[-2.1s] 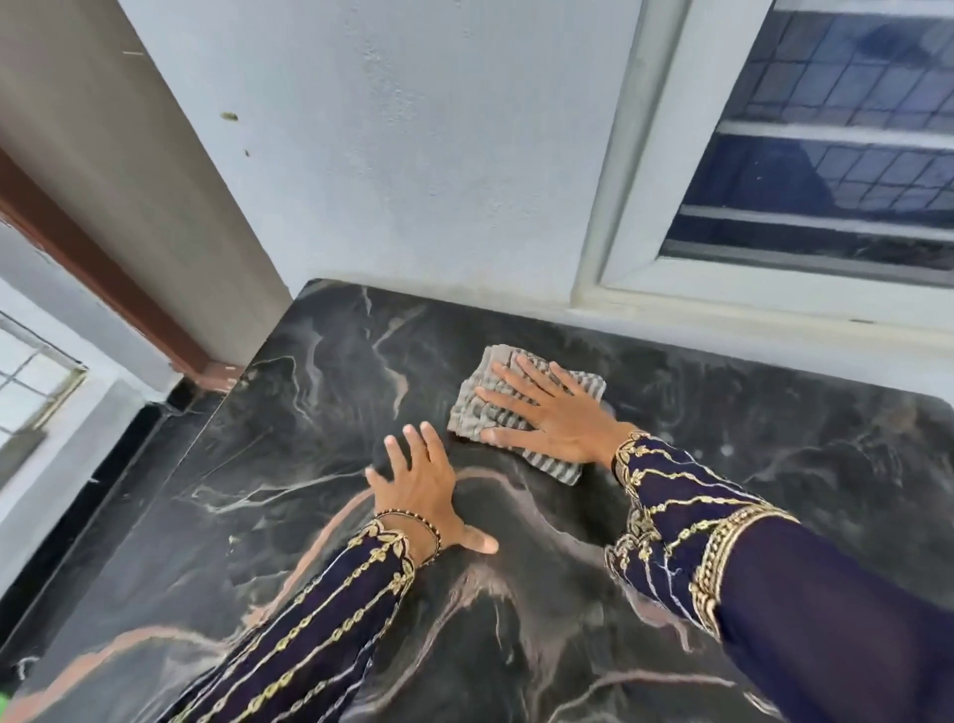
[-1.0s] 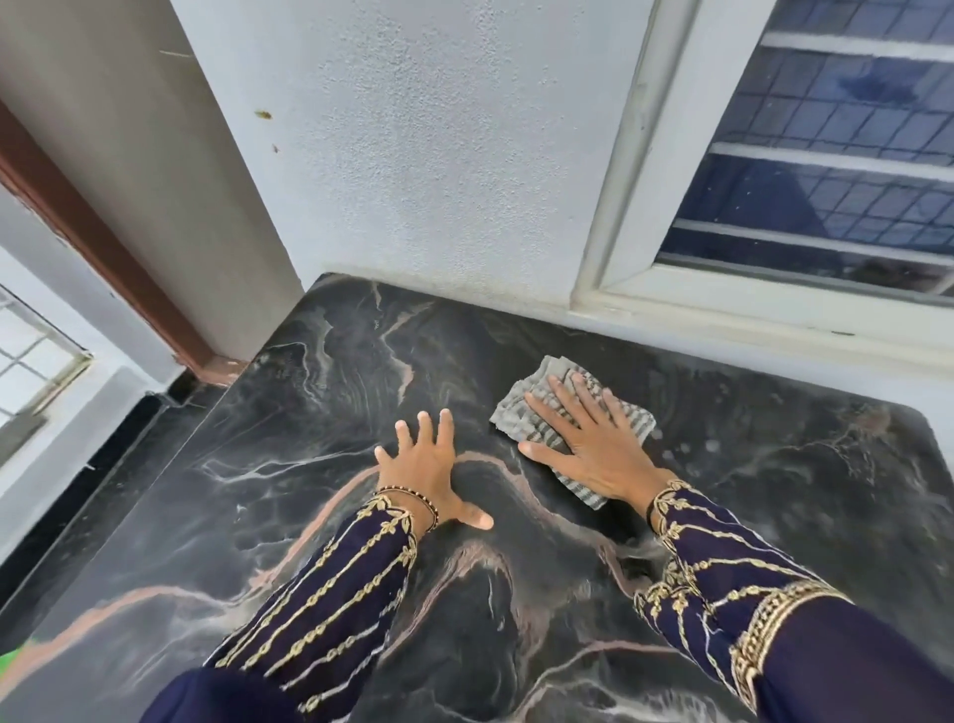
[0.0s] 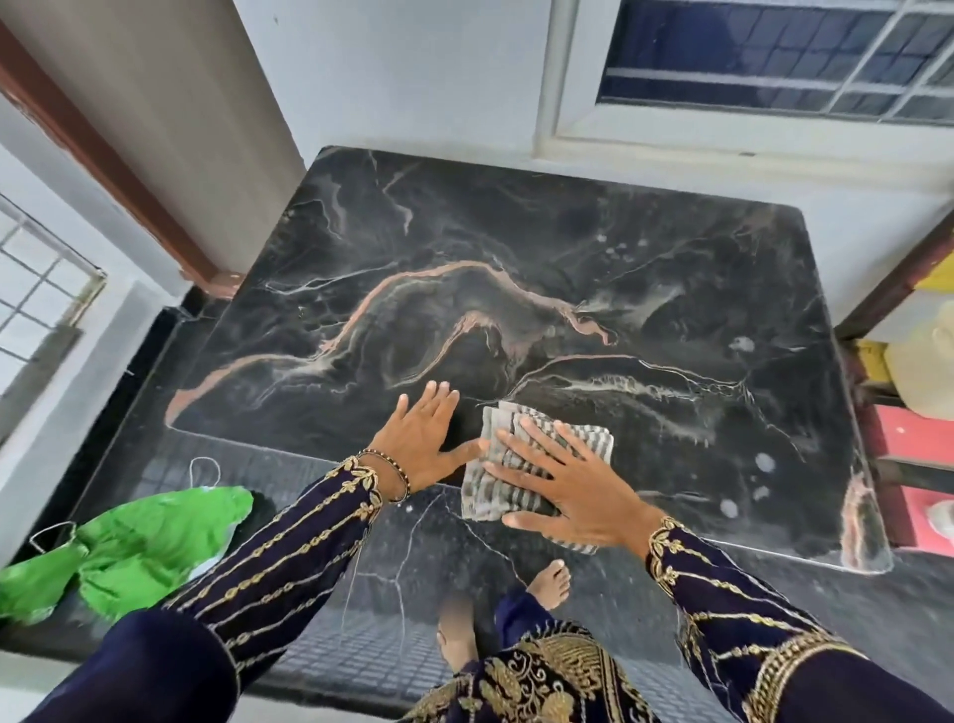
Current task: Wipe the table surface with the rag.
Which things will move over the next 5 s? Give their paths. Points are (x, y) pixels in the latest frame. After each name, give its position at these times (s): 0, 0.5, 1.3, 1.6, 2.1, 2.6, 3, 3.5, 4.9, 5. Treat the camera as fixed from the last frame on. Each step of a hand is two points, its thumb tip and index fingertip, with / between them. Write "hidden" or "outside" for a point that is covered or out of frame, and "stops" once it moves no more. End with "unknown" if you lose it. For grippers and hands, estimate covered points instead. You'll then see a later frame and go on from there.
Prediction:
grey striped rag: (534, 474) (588, 367) (606, 198) (647, 203) (644, 263) (625, 390) (629, 470) (672, 489) (682, 219) (696, 223)
left hand: (480, 440)/(453, 386) (563, 412)/(528, 343) (586, 312)/(545, 242) (588, 310)/(545, 242) (589, 303)/(545, 246) (568, 408)/(533, 374) (568, 452)/(536, 413) (619, 447)/(595, 394) (667, 322)/(615, 244) (666, 322)/(614, 243)
right hand: (510, 515)/(490, 459) (566, 394)/(545, 349) (586, 204)/(575, 176) (628, 209)/(615, 183) (617, 277)/(609, 242) (596, 417)/(586, 365) (601, 505)/(580, 452) (650, 522)/(622, 468) (664, 230)/(651, 200) (680, 231)/(665, 201)

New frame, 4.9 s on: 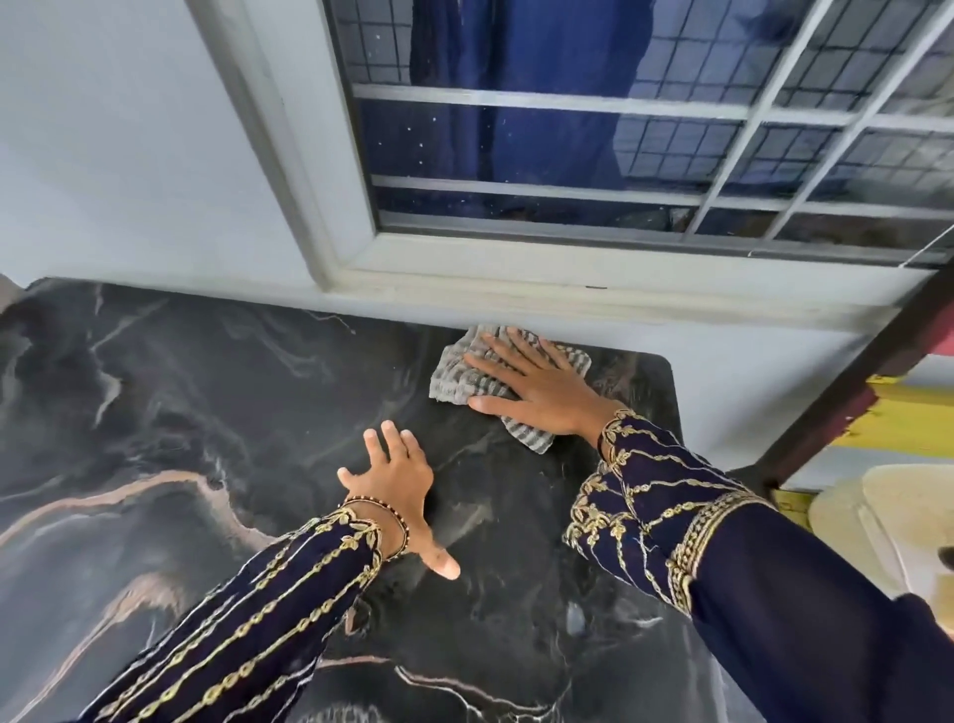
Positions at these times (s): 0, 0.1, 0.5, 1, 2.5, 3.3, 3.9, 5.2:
grey striped rag: (507, 383) (523, 389) (540, 412) (524, 608) (631, 655) (605, 444) (601, 386) (851, 620)
left hand: (454, 579)/(403, 429) (453, 578)/(403, 428) (454, 580)/(405, 431) outside/(414, 677) outside/(551, 686) (600, 620)/(528, 462) (605, 624)/(529, 465) (936, 679)/(880, 611)
right hand: (478, 403)/(468, 353) (497, 406)/(487, 354) (509, 444)/(507, 384) outside/(472, 625) outside/(614, 699) (632, 477)/(593, 434) (609, 395)/(603, 356) outside/(926, 613)

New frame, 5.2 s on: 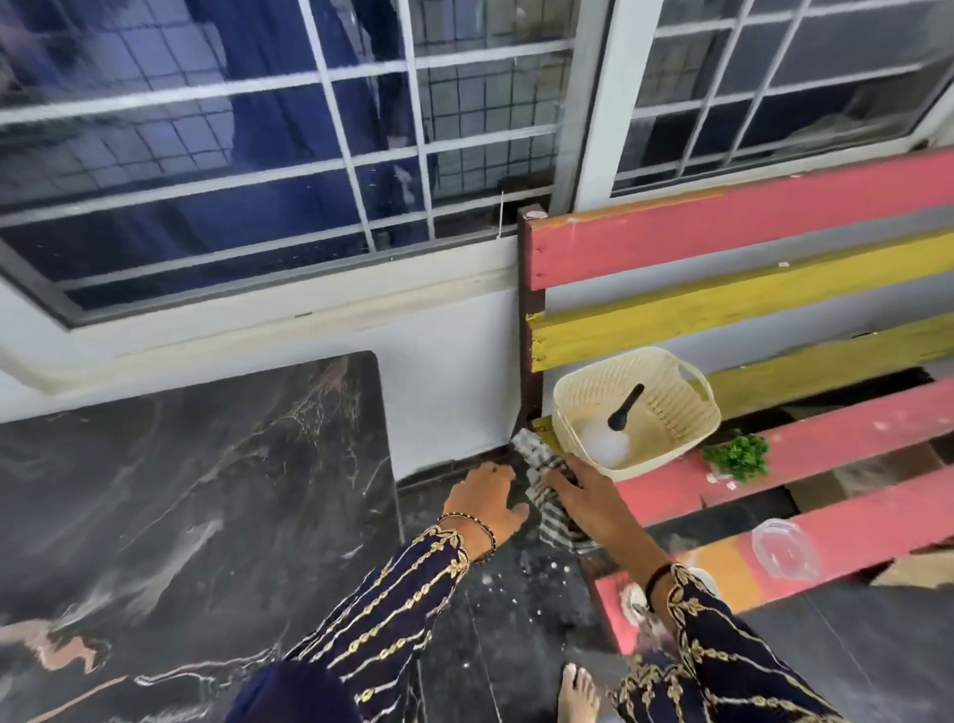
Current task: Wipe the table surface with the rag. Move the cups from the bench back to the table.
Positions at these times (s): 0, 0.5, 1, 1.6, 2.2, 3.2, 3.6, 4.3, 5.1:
grey striped rag: (552, 492) (666, 445) (641, 424) stops
white cup: (637, 604) (637, 604) (637, 604) (637, 604) (646, 610) (175, 702) outside outside outside
white cup: (698, 578) (698, 578) (698, 578) (692, 582) (685, 592) (262, 691) outside outside outside
left hand: (527, 505)/(510, 476) (608, 482)/(589, 465) (602, 498)/(580, 481) (632, 576)/(610, 558) (633, 598)/(626, 579) (120, 720)/(137, 698) outside outside outside/(2, 677)
right hand: (543, 470)/(542, 465) (681, 407)/(679, 412) (668, 383)/(669, 382) (685, 581)/(686, 544) (681, 615)/(677, 568) outside/(216, 623) outside outside outside/(126, 626)

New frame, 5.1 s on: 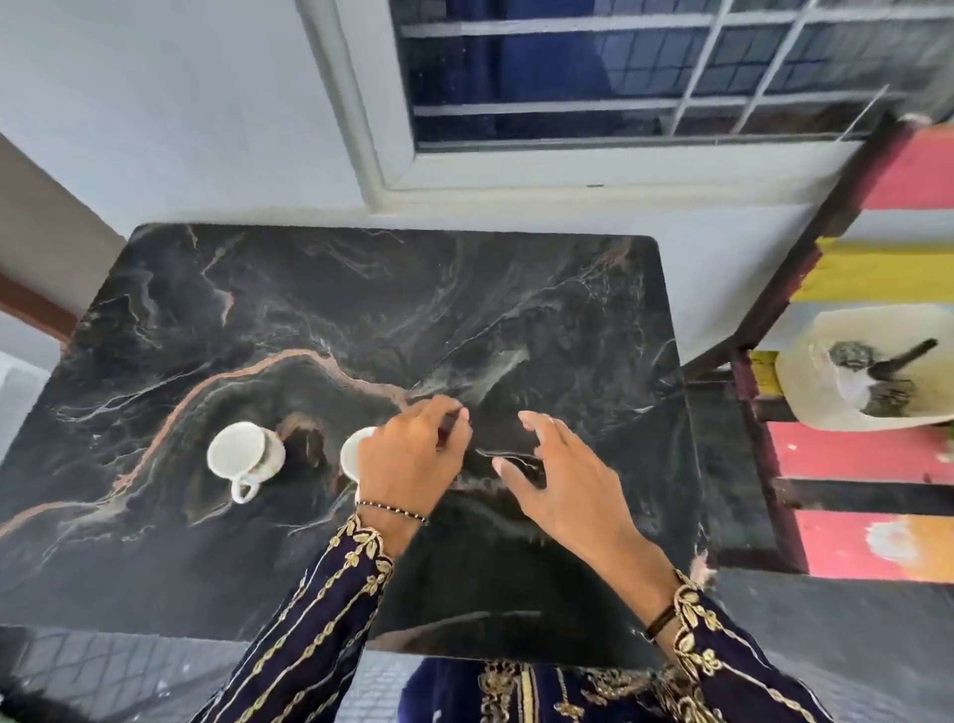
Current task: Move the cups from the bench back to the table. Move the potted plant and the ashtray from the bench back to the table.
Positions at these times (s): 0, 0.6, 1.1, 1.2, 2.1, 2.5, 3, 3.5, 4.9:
small green potted plant: outside outside outside outside (898, 479) (725, 472) (530, 429) (466, 319) (241, 267)
clear glass ashtray: outside outside outside outside outside (830, 545) (600, 494) (510, 330) (427, 245)
left hand: (466, 410)/(461, 409) (943, 468)/(920, 463) outside outside (899, 489)/(927, 473) (741, 510)/(756, 479) (525, 469)/(536, 428) (450, 334)/(462, 300) (208, 272)/(214, 239)
right hand: (498, 455)/(520, 404) (925, 501)/(933, 484) outside outside (904, 540)/(925, 491) (771, 561)/(785, 478) (559, 518)/(570, 426) (491, 367)/(496, 303) (229, 293)/(233, 254)

